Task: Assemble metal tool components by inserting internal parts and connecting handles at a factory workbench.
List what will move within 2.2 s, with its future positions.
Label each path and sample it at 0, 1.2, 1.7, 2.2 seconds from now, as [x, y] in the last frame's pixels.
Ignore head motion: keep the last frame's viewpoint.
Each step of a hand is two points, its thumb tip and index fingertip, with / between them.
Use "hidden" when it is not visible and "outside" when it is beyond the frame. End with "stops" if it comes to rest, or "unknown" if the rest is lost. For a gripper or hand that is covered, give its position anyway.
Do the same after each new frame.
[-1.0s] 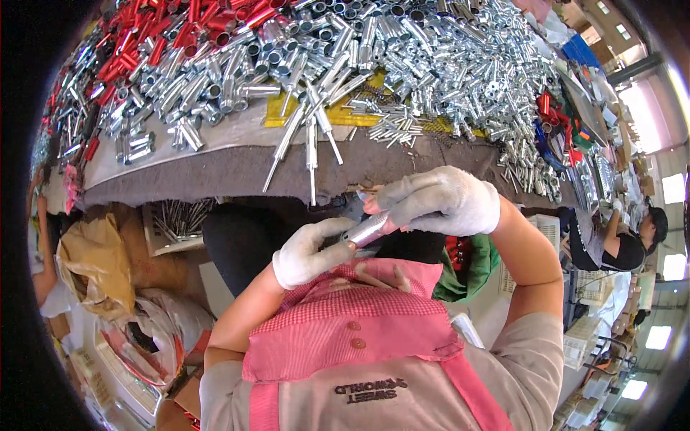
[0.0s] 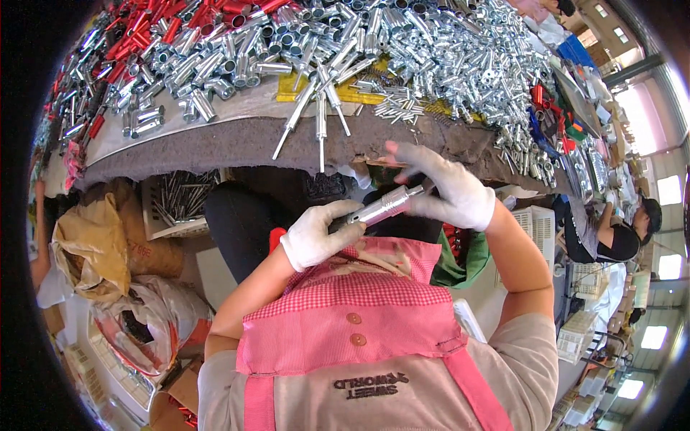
silver metal cylinder assembly: [384, 206] [381, 194] [284, 208] [326, 226]
left hand: [361, 229]/[363, 212] [361, 220]/[361, 213] [242, 164]/[245, 162] [333, 240]/[330, 238]
right hand: [407, 192]/[394, 150] [390, 172]/[388, 160] [374, 265]/[372, 229] [354, 258]/[355, 240]

